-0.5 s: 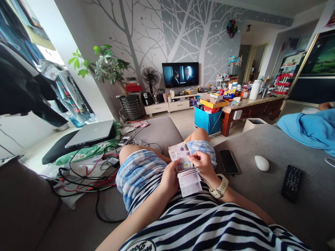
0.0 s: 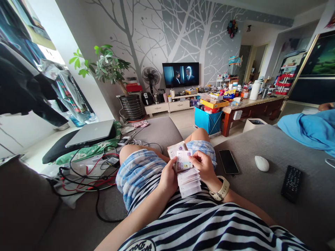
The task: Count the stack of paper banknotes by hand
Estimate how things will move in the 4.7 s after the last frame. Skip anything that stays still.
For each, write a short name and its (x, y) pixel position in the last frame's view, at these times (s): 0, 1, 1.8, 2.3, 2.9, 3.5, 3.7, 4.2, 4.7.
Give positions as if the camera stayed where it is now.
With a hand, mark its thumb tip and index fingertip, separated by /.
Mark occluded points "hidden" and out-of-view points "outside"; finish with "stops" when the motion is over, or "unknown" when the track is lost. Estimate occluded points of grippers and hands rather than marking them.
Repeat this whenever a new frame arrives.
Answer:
right hand: (189, 157)/(194, 164) (188, 162)/(188, 165) (189, 156)/(194, 163) (188, 155)/(192, 161) (189, 158)/(191, 164) (186, 163)/(186, 162) (187, 162)/(187, 165) (186, 164)/(189, 167) (188, 162)/(188, 168)

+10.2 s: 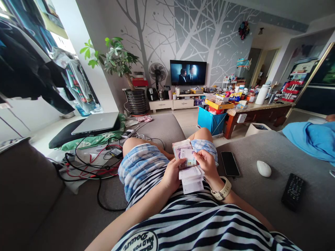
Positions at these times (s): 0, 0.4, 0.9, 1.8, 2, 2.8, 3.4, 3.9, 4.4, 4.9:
right hand: (194, 154)/(198, 161) (194, 154)/(198, 162) (193, 156)/(196, 163) (197, 155)/(195, 167) (194, 154)/(198, 165) (196, 155)/(198, 164) (195, 156)/(194, 161) (196, 156)/(196, 163) (195, 155)/(197, 162) (195, 154)/(199, 162)

